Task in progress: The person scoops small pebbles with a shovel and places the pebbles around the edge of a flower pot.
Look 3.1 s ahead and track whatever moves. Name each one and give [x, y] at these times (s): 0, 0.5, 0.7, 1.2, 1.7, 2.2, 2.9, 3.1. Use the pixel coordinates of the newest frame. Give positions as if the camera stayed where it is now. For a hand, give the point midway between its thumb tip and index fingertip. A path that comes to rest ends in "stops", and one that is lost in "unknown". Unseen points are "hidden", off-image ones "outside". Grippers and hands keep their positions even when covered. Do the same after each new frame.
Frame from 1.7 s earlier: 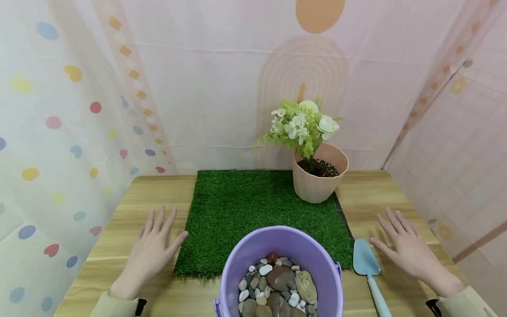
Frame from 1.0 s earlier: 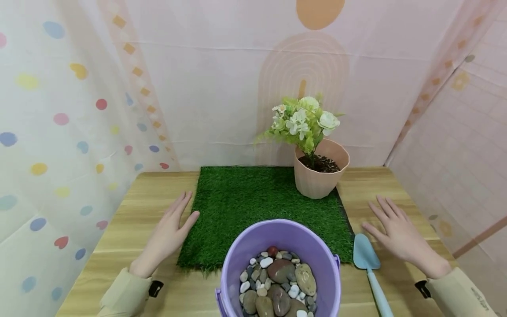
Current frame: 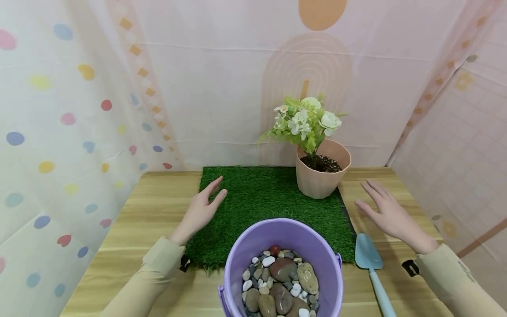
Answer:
left hand: [214, 182] [229, 173] [237, 171] [257, 166] [272, 159] [284, 157] [293, 161] [294, 161]
right hand: [345, 191] [338, 176] [338, 170] [334, 158] [332, 155] [333, 155] stops

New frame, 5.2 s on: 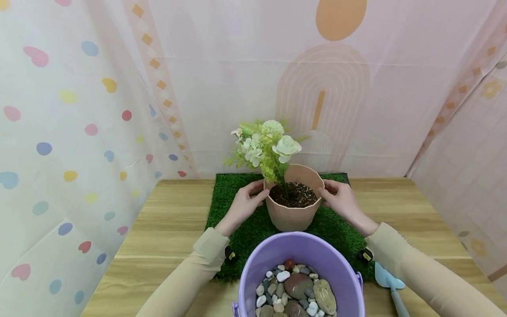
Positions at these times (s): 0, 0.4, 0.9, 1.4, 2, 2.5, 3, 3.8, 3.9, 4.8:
light blue shovel: [392, 286] [392, 286] [392, 286] [392, 286] [392, 286] [392, 286] [392, 286] [395, 284] [395, 283] [404, 263]

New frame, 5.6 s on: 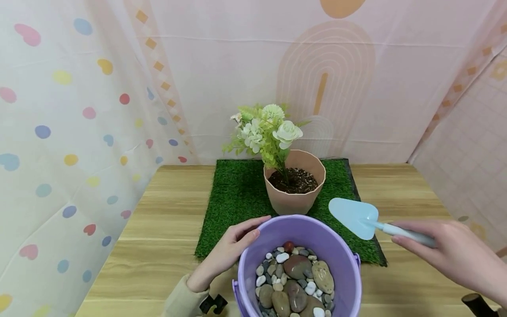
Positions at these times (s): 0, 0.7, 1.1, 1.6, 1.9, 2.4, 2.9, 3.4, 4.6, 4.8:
light blue shovel: [375, 224] [333, 254] [334, 262] [331, 264] [324, 277] [315, 288] [309, 287] [302, 292] [307, 271] [315, 259]
pair of large brown pebbles: [288, 300] [288, 300] [288, 300] [288, 300] [288, 300] [284, 307] [280, 305] [278, 304] [278, 278] [285, 263]
right hand: [377, 232] [334, 257] [339, 264] [338, 263] [331, 274] [315, 286] [309, 291] [301, 293] [304, 271] [313, 259]

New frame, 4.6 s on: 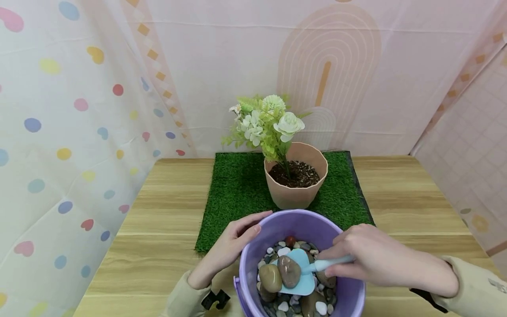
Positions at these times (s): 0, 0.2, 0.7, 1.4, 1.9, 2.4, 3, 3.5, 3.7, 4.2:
light blue shovel: [310, 268] [318, 256] [328, 223] [334, 184] [328, 166] [321, 162] [315, 157] [310, 157] [312, 159] [319, 155]
pair of large brown pebbles: [280, 275] [287, 259] [300, 222] [310, 179] [307, 162] [302, 158] [297, 157] [289, 159] [287, 166] [287, 166]
right hand: [306, 268] [316, 255] [328, 224] [332, 186] [323, 169] [314, 164] [308, 161] [301, 161] [304, 161] [313, 155]

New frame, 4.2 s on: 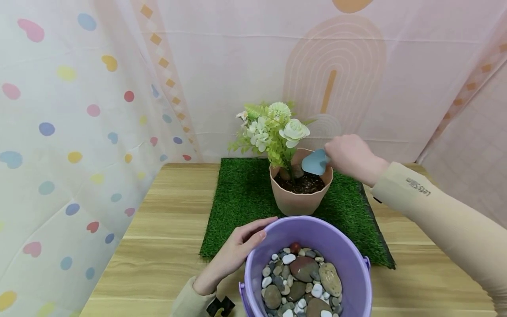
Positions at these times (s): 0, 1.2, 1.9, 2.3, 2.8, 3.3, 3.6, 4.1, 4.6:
light blue shovel: [324, 161] [334, 220] [329, 265] [320, 273] [316, 277] [315, 274] [315, 278] [308, 281] [302, 273]
scoop of small gray pebbles: hidden hidden hidden hidden hidden hidden hidden [280, 288] [279, 273]
right hand: [319, 161] [333, 225] [332, 270] [324, 269] [317, 273] [312, 273] [314, 274] [306, 281] [303, 277]

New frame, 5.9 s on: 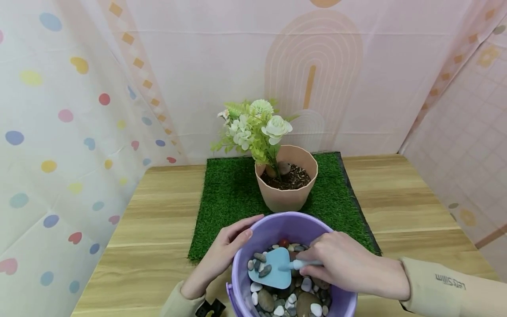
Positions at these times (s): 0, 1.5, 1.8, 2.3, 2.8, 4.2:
light blue shovel: [288, 266] [319, 217] [317, 198] [305, 178] [295, 177] [294, 177]
scoop of small gray pebbles: [259, 265] [290, 210] [292, 191] [284, 172] [276, 175] [270, 182]
right hand: [287, 270] [320, 218] [318, 199] [302, 181] [289, 179] [290, 173]

